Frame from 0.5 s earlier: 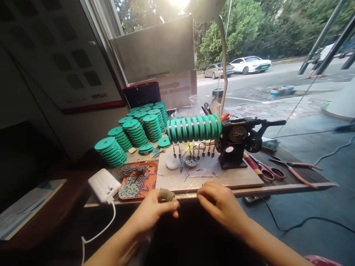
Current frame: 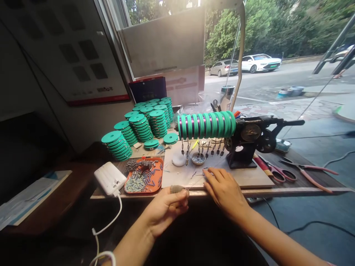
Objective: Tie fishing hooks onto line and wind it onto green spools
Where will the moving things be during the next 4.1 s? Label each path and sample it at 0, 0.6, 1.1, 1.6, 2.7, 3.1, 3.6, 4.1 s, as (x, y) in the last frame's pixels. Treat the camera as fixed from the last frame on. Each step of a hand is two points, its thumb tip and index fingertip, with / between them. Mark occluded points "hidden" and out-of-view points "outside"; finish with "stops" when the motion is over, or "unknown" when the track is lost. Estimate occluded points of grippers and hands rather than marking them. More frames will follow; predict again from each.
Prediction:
long thin metal needle: (202, 175) (200, 203) (197, 205) (198, 206) hidden hidden (179, 221) (181, 222)
left hand: (190, 194)/(187, 197) (190, 192)/(193, 195) (194, 195)/(197, 196) (195, 195)/(197, 196) (176, 221)/(181, 235) (181, 221)/(179, 214) (185, 212)/(189, 216) (186, 211)/(188, 217)
right hand: (207, 182)/(202, 175) (210, 204)/(204, 204) (207, 208)/(200, 208) (208, 207)/(201, 208) (218, 178)/(226, 196) (178, 214)/(181, 217) (181, 206)/(185, 212) (182, 208)/(187, 218)

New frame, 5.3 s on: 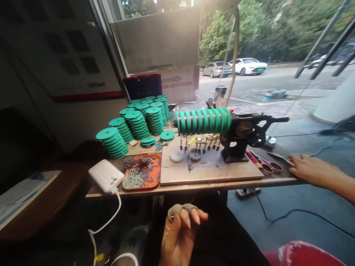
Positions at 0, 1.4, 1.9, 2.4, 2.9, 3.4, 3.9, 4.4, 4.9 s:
pink-handled pliers: hidden (223, 207) (282, 163) stops
red-wrapped wooden stick: (255, 160) (255, 160) (255, 160) (255, 160) (232, 164) (196, 169) (182, 177) (230, 174) (258, 166)
left hand: (178, 215)/(189, 229) (186, 218)/(190, 232) (179, 221)/(187, 224) (182, 219)/(186, 220) (185, 221)/(189, 226) (182, 183)/(183, 179) (198, 204)/(197, 188) (191, 205)/(191, 205) (190, 205)/(188, 196)

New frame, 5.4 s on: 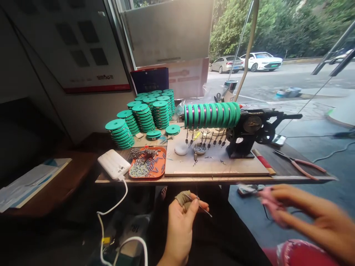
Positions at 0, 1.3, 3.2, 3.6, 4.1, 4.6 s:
pink-handled scissors: (264, 196) (217, 210) (273, 163) stops
long thin metal needle: (200, 207) hidden (192, 204) (193, 201) (199, 205) (191, 189)
left hand: (199, 198)/(197, 198) (193, 201)/(193, 201) (193, 197)/(192, 197) (193, 192)/(189, 181) (201, 189)/(197, 179) (184, 167)/(192, 164)
right hand: (279, 209)/(273, 201) (228, 220)/(226, 215) (273, 157)/(285, 163) (199, 183)/(195, 180) (187, 154)/(188, 157) (197, 160)/(195, 164)

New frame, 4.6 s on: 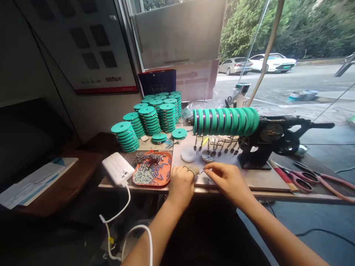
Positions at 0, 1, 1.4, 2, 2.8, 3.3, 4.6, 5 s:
long thin metal needle: (200, 203) (186, 172) stops
left hand: (191, 176)/(201, 173) (193, 229)/(190, 233) (176, 159)/(177, 160) (179, 165)/(178, 164) (192, 199)/(188, 197) (203, 201)/(200, 201) (200, 203)/(199, 204) (198, 205)/(199, 205)
right hand: (206, 169)/(204, 173) (201, 222)/(193, 226) (201, 210)/(200, 223) (208, 188)/(205, 192) (196, 180)/(198, 187) (202, 197)/(201, 203) (201, 200)/(200, 206) (201, 201)/(200, 209)

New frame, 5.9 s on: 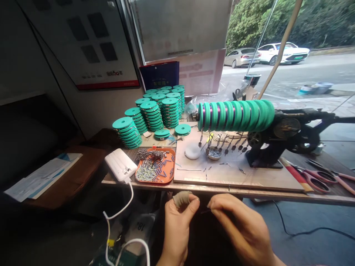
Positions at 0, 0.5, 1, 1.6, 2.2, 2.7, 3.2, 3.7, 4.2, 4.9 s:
left hand: (201, 200)/(198, 198) (200, 204)/(201, 203) (200, 204)/(202, 204) (201, 206)/(203, 209) (201, 205)/(201, 207) (201, 206)/(202, 210) (200, 207)/(203, 214) (203, 205)/(205, 207) stops
right hand: (215, 210)/(209, 213) (206, 202)/(204, 209) (206, 202)/(205, 210) (205, 203)/(206, 211) (205, 202)/(205, 209) (205, 203)/(206, 213) (205, 205)/(205, 214) (207, 202)/(209, 212) stops

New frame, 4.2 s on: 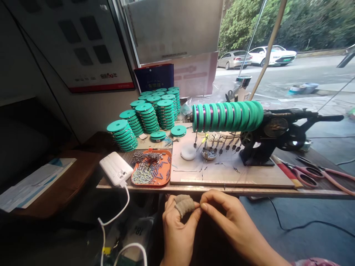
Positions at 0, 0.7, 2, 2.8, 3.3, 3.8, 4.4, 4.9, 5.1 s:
left hand: (200, 207)/(201, 208) (199, 206)/(200, 209) (192, 211)/(190, 210) (192, 213)/(192, 214) stops
right hand: (203, 203)/(204, 211) (202, 202)/(204, 213) (199, 210)/(195, 215) (198, 211)/(195, 218) stops

